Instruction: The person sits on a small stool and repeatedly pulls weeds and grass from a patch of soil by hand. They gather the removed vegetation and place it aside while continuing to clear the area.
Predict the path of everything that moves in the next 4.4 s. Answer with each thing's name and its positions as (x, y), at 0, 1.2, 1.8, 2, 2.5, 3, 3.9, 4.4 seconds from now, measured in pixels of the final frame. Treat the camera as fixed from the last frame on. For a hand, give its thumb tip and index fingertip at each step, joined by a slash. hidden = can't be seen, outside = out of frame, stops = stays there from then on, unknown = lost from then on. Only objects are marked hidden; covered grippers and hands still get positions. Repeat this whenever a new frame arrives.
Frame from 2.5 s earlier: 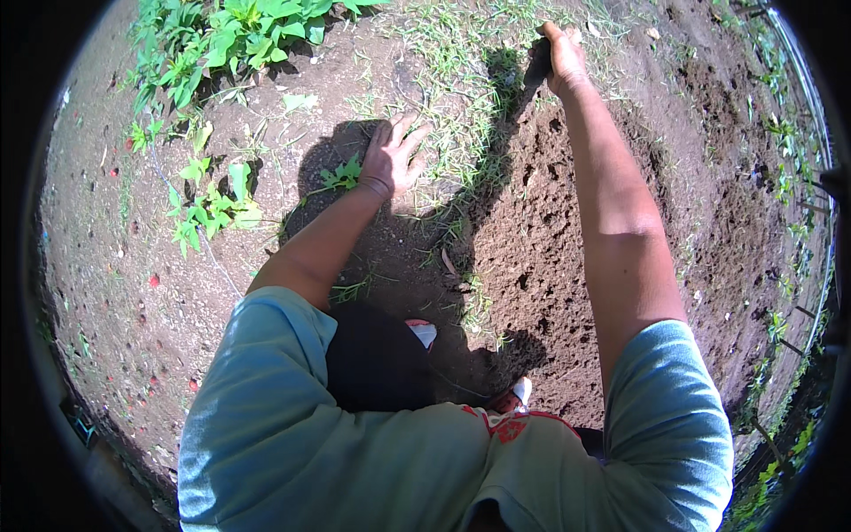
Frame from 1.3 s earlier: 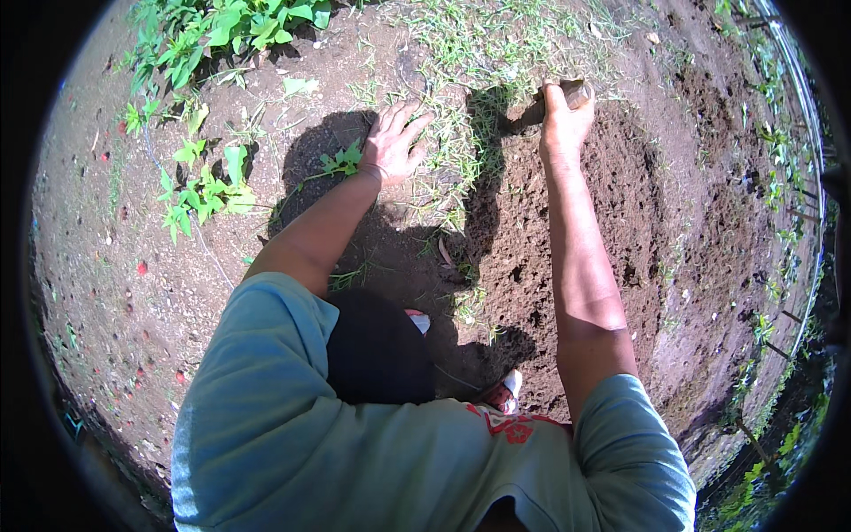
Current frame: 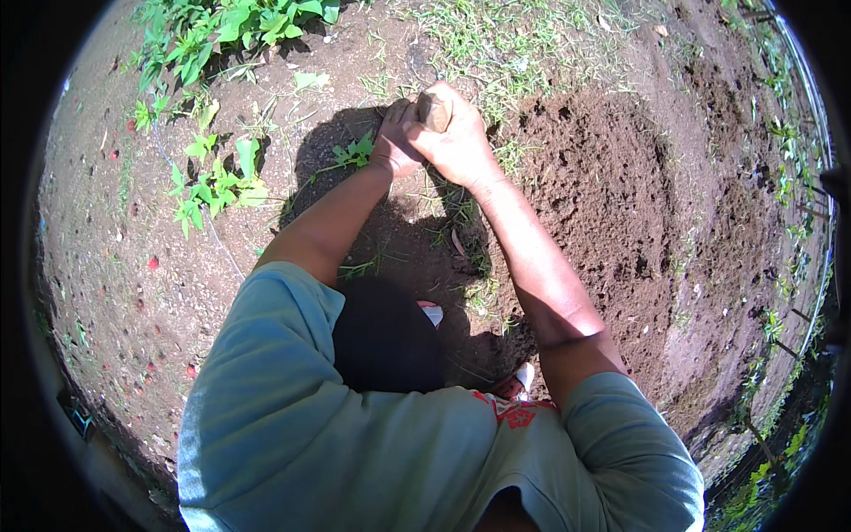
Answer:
hand digging tool with black-wrapped wooden handle: (435, 114) (353, 143) (526, 71) (365, 122) (601, 145) (401, 106) (362, 159) (531, 68)
left hand: (427, 135)/(435, 105) (424, 137)/(438, 108) (427, 131)/(436, 107) (414, 129)/(413, 113) (427, 137)/(439, 108) (423, 127)/(426, 104) (429, 136)/(437, 106) (427, 136)/(431, 109)
right hand: (407, 126)/(423, 106) (355, 157)/(371, 130) (506, 22)/(538, 19) (398, 107)/(421, 87) (628, 113)/(633, 115) (390, 119)/(412, 93) (365, 165)/(373, 136) (508, 34)/(525, 32)

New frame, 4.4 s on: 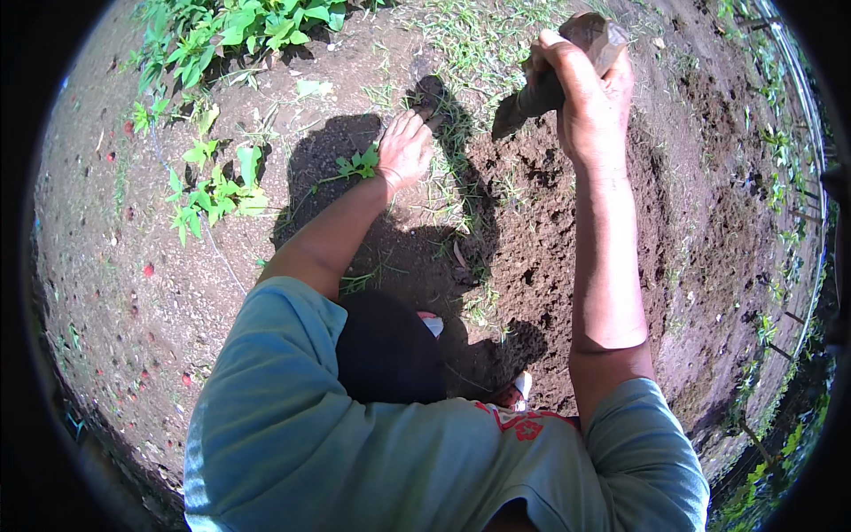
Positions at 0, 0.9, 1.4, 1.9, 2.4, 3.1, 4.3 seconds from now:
hand digging tool with black-wrapped wooden handle: (543, 88) (518, 117) (489, 56) (553, 74) (490, 62) (652, 45) (550, 101)
right hand: (523, 53)/(538, 51) (528, 92)/(555, 77) (492, 10)/(506, 14) (573, 44)/(586, 46) (481, 23)/(492, 31) (700, 4)/(688, 6) (574, 66)/(579, 68)

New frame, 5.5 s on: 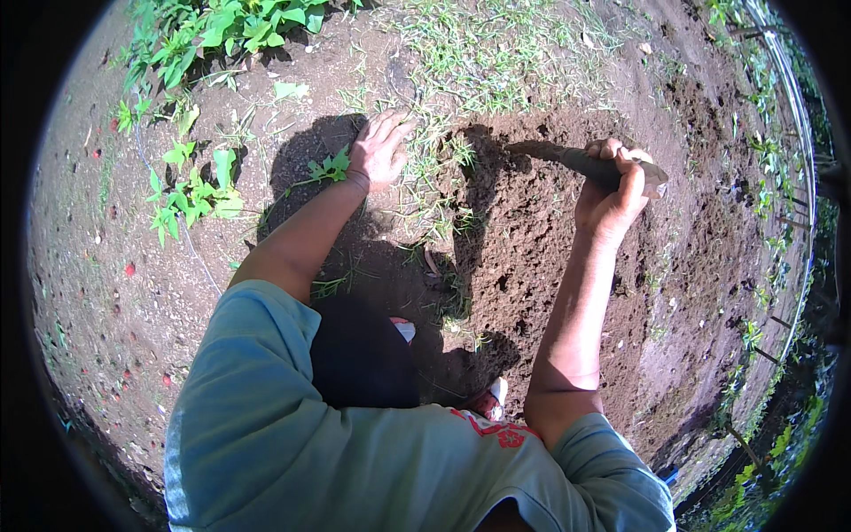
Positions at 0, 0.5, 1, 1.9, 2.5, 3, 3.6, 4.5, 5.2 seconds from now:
hand digging tool with black-wrapped wooden handle: (580, 161) (512, 80) (554, 139) (585, 147) (334, 197) (624, 261) (549, 353) (537, 345) (535, 341)
left hand: (399, 152)/(413, 121) (398, 150)/(414, 119) (399, 148)/(413, 120) (395, 148)/(414, 119) (392, 149)/(397, 130) (407, 148)/(421, 120) (482, 192)/(512, 180) (587, 247)/(597, 211) (562, 249)/(579, 254)
right hand: (620, 158)/(620, 153) (522, 38)/(522, 45) (565, 124)/(576, 116) (619, 132)/(618, 131) (342, 214)/(348, 181) (656, 273)/(655, 249) (548, 365)/(558, 350) (529, 360)/(535, 347) (525, 361)/(527, 343)

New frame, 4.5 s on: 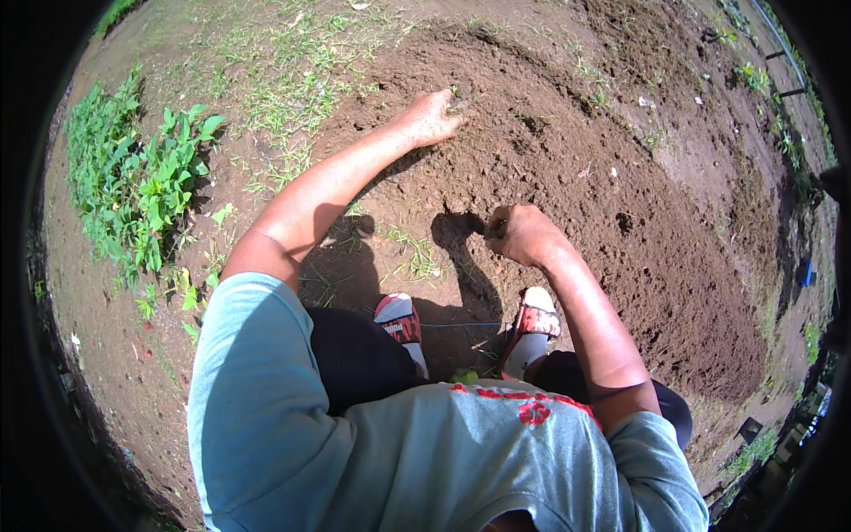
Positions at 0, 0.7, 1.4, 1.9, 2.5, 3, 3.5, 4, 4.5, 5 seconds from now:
left hand: (462, 122)/(450, 94) (459, 143)/(481, 134) (417, 124)/(418, 105) (412, 144)/(411, 118) (398, 122)/(403, 106) (448, 140)/(466, 121) (415, 117)/(404, 99) (427, 178)/(444, 170) (441, 85)/(419, 75) (410, 110)/(417, 100)
right hand: (494, 247)/(496, 232) (489, 250)/(483, 235) (494, 239)/(495, 225) (491, 237)/(493, 222) (490, 238)/(493, 222) (485, 237)/(487, 221) (486, 238)/(490, 221) (479, 234)/(485, 219) (481, 232)/(485, 217) (496, 232)/(498, 221)

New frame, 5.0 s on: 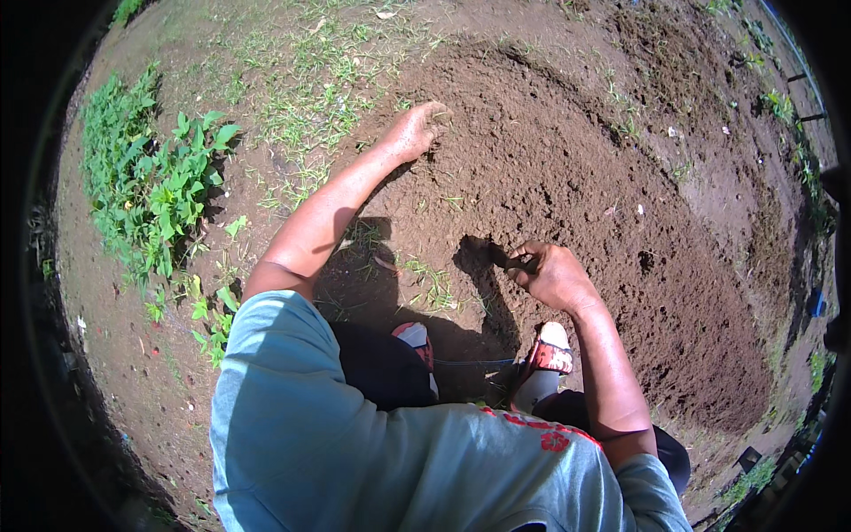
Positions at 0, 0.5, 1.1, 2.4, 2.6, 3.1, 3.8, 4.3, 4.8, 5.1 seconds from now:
left hand: (435, 134)/(443, 123) (469, 166)/(459, 134) (428, 118)/(423, 101) (441, 120)/(450, 85) (434, 144)/(446, 123) (450, 195)/(461, 168) (432, 144)/(436, 117) (425, 171)/(432, 148) (478, 187)/(497, 174) (445, 217)/(467, 218)

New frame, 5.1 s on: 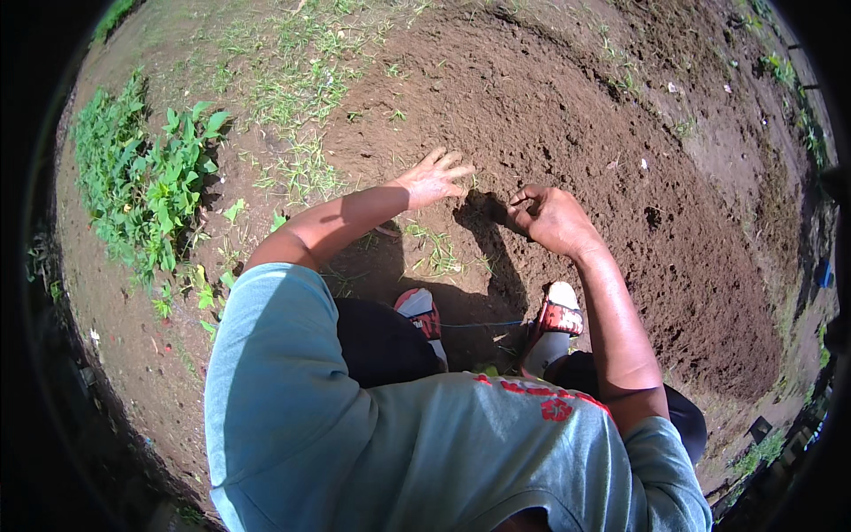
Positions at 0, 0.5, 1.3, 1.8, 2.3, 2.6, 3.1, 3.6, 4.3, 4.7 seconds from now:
hand digging tool with black-wrapped wooden handle: (505, 210) (516, 212) (519, 210) (513, 210) (517, 208) (547, 221) (535, 220) (529, 221) stops
left hand: (442, 179)/(465, 178) (390, 159)/(402, 124) (430, 120)/(446, 90) (426, 166)/(439, 141) (505, 15)/outside (463, 217)/(479, 216) (447, 109)/(451, 97) (417, 130)/(437, 112) (429, 139)/(431, 107) (460, 107)/(434, 94)
right hand: (515, 217)/(520, 208) (521, 214)/(525, 206) (526, 213)/(527, 205) (520, 209)/(525, 203) (526, 209)/(527, 202) (558, 216)/(558, 208) (542, 216)/(542, 209) (538, 219)/(535, 213) (530, 214)/(526, 206) (533, 213)/(531, 205)

